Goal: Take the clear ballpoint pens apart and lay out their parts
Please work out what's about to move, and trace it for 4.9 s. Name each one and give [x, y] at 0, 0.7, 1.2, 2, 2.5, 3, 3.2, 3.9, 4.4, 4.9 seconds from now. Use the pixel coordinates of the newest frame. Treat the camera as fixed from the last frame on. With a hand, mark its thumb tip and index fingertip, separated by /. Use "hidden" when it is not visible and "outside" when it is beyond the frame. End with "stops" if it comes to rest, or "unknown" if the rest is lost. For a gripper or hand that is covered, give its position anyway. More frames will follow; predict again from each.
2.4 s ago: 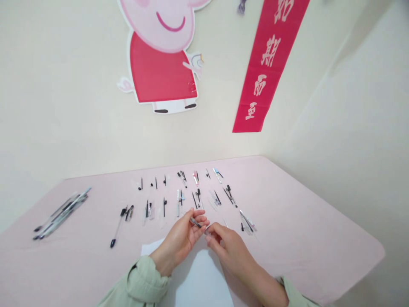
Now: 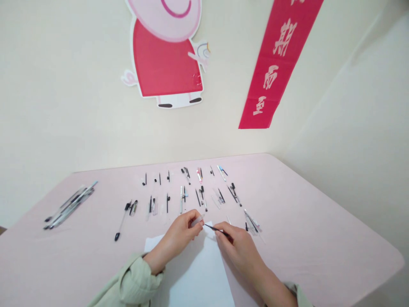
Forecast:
right hand: [218, 233]/[209, 231] [218, 234]/[208, 231] [218, 232]/[209, 230] [218, 231]/[210, 237] [217, 230]/[212, 240] [217, 230]/[210, 238] [217, 231]/[209, 235] [216, 232]/[209, 236] [218, 230]/[209, 234] [217, 232]/[209, 231]

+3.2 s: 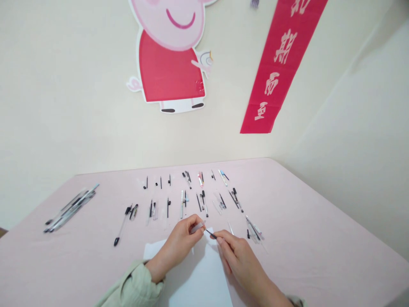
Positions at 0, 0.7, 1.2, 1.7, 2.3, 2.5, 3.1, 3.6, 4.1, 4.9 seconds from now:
black ink refill: [212, 235] [211, 235] [212, 233] [212, 233] [212, 235] [213, 234] [212, 234] [212, 233] [227, 220] [235, 237]
translucent pen grip section: [196, 228] [197, 227] [197, 223] [195, 221] [197, 227] [196, 224] [196, 227] [196, 227] [192, 220] [199, 239]
left hand: [204, 230]/[202, 234] [206, 228]/[203, 234] [206, 224]/[203, 233] [204, 223]/[203, 231] [205, 228]/[202, 234] [205, 227]/[202, 233] [205, 227]/[201, 234] [206, 225]/[202, 233] [202, 219]/[200, 229] [205, 224]/[214, 227]
right hand: [218, 239]/[210, 242] [217, 239]/[209, 244] [219, 237]/[209, 241] [218, 239]/[210, 239] [218, 242]/[209, 237] [219, 240]/[210, 238] [218, 238]/[209, 240] [219, 237]/[210, 241] [235, 228]/[232, 231] [229, 233]/[223, 231]

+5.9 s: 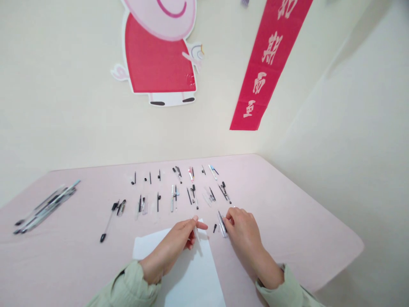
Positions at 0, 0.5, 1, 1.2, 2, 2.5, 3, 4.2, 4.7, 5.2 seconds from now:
thin clear pen tube: [199, 242] [203, 237] [210, 231] [211, 229] stops
clear pen with black ends: [109, 223] [109, 223] [109, 223] [109, 223] [109, 223] [103, 226] [108, 223] [116, 205] [114, 211] [113, 213]
left hand: [200, 217]/[207, 229] [206, 223]/[209, 238] [205, 229]/[205, 237] [206, 234]/[210, 240] [166, 245]/[153, 258] [108, 227]/[110, 219] [112, 225]/[117, 212] [128, 203]/[125, 192] [123, 201]/[130, 199] [44, 211]/[46, 210]
right hand: [227, 219]/[228, 225] [208, 242]/[204, 238] [216, 236]/[215, 239] [217, 231]/[216, 235] [192, 241]/[191, 248] [162, 264]/[153, 271] [160, 263]/[153, 271] stops

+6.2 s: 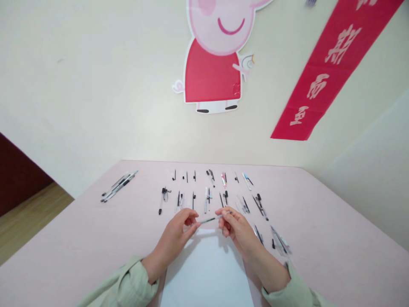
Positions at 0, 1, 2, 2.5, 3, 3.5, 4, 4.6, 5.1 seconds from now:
clear pen barrel: [220, 217] [217, 221] [217, 220] [216, 219] [211, 228] [213, 224] [217, 226] [223, 221] [210, 223]
black ink refill: [208, 220] [208, 224] [204, 222] [204, 218] [195, 219] [193, 217] [193, 216] [189, 219] [200, 235]
translucent pen grip section: [196, 224] [198, 228] [190, 224] [190, 217] [183, 211] [180, 212] [182, 212] [176, 210] [188, 222]
left hand: [198, 224]/[198, 221] [198, 230]/[191, 241] [197, 224]/[197, 218] [194, 218]/[197, 212] [189, 210]/[192, 216] [184, 207]/[188, 212] [179, 205]/[181, 210] [185, 210]/[184, 211] [199, 221]/[200, 224]
right hand: [222, 209]/[217, 214] [225, 212]/[218, 218] [220, 217]/[212, 217] [220, 218]/[213, 214] [216, 221]/[206, 218] [211, 226]/[207, 221] [216, 221]/[209, 221] [222, 216]/[217, 211] [220, 220]/[207, 220]

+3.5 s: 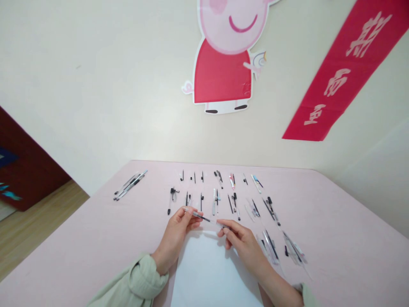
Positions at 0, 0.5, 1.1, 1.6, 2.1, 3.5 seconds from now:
clear pen barrel: [224, 227] [228, 229] [234, 223] [222, 226] [222, 224] [234, 241]
black ink refill: [203, 218] [203, 218] [199, 220] [210, 237] [211, 236] [217, 248]
translucent pen grip section: [190, 212] [192, 213] [186, 211] [198, 223] [199, 224] [203, 230]
left hand: [194, 208]/[197, 213] [189, 206]/[191, 211] [195, 211]/[194, 211] [209, 223]/[210, 226] [207, 224]/[210, 223] [218, 234]/[214, 234]
right hand: [222, 229]/[217, 223] [226, 223]/[219, 223] [233, 219]/[227, 213] [231, 223]/[218, 222] [228, 225]/[222, 220] [219, 234]/[222, 236]

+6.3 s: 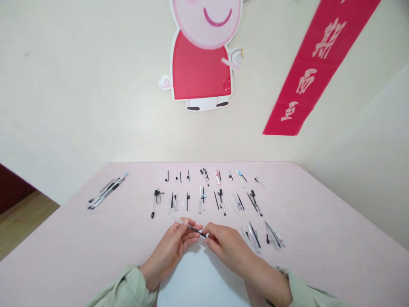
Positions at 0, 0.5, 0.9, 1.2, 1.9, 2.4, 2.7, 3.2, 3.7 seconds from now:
black ink refill: [199, 232] [203, 228] [203, 229] [202, 230] [199, 236] stops
translucent pen grip section: [180, 222] [180, 221] [176, 221] [179, 223] [181, 230] [186, 235] [185, 232] stops
left hand: [189, 221]/[193, 224] [191, 224]/[191, 222] [188, 221]/[187, 223] [192, 225]/[191, 228] [190, 231]/[191, 233] [192, 240]/[193, 241] [192, 237]/[191, 240] stops
right hand: [207, 241]/[203, 239] [214, 234]/[210, 238] [214, 235]/[210, 239] [213, 237]/[210, 240] [207, 245]/[199, 240] [204, 245]/[199, 246] [205, 244]/[199, 248] stops

